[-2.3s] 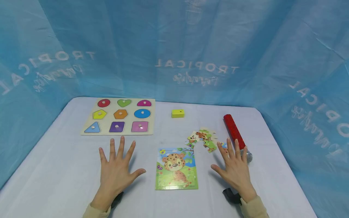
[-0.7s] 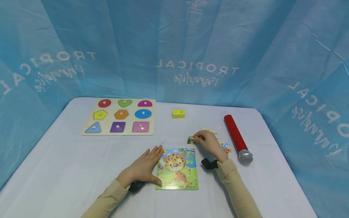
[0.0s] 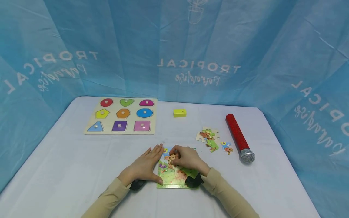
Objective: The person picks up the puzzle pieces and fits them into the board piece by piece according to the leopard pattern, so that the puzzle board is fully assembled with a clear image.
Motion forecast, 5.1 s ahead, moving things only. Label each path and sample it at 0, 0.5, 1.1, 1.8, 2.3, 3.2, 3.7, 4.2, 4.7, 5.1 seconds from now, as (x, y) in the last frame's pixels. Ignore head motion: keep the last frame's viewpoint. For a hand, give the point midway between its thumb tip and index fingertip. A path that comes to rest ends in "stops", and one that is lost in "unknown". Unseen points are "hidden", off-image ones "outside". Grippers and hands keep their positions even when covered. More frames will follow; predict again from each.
green puzzle piece with leopard body: (207, 134) (207, 134) (206, 134) (207, 141) (186, 151) (177, 178) stops
puzzle piece with leopard forehead: hidden hidden hidden hidden (209, 135) (209, 135) (209, 135) (209, 136) (212, 139) (200, 136)
right hand: (166, 159) (170, 149) (201, 132) (201, 134) (187, 146) (177, 171) (205, 133) (204, 135) (208, 133) (200, 134)

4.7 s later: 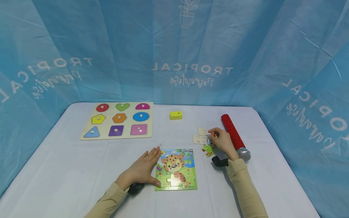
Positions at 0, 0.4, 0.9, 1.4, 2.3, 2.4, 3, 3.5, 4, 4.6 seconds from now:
puzzle piece with leopard forehead: (209, 139) (196, 137) (176, 156) stops
puzzle piece with sky and tree branch: (202, 131) (202, 131) (202, 131) (202, 131) (203, 132) (204, 134) (199, 132) (192, 142) (188, 155) (187, 156)
right hand: (205, 134) (196, 135) (177, 153) (175, 152) (199, 131) (200, 133) (197, 130) (190, 136) (185, 150) (182, 153)

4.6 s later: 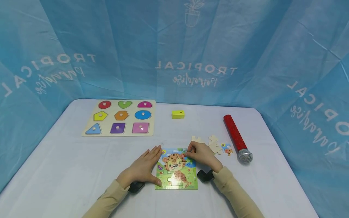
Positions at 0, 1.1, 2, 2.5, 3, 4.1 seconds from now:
right hand: (184, 153) (182, 154) (194, 144) (214, 147) (218, 149) (219, 151)

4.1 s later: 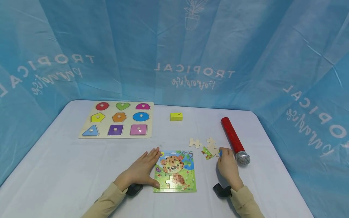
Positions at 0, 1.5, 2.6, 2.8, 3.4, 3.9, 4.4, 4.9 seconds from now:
puzzle piece with sun and leopard ear: (221, 153) (220, 158) (184, 153) (169, 154) (165, 157) stops
right hand: (217, 153) (215, 158) (183, 150) (168, 150) (162, 157) (162, 155) (161, 155) (191, 141)

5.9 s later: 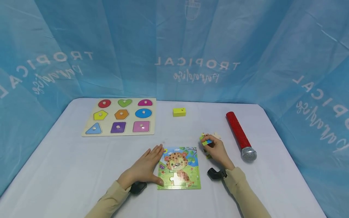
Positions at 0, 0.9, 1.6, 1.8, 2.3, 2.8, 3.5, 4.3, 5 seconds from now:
puzzle piece with blue pond and grass: (206, 140) (190, 165) stops
puzzle piece with leopard face: (216, 137) (216, 137) (216, 137) (216, 137) (217, 137) (214, 136) (206, 136) (181, 164) (178, 166)
right hand: (198, 143) (187, 159) (188, 159) (193, 150) (212, 137) (213, 135) (202, 135) (177, 164) (179, 158)

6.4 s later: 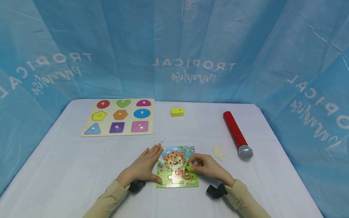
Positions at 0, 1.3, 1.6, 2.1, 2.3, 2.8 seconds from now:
green grass corner puzzle piece: (219, 153) (216, 152) (211, 144) (198, 138) (187, 145) (173, 167)
right hand: (185, 166) (211, 150) (209, 142) (196, 138) (187, 142) (172, 157)

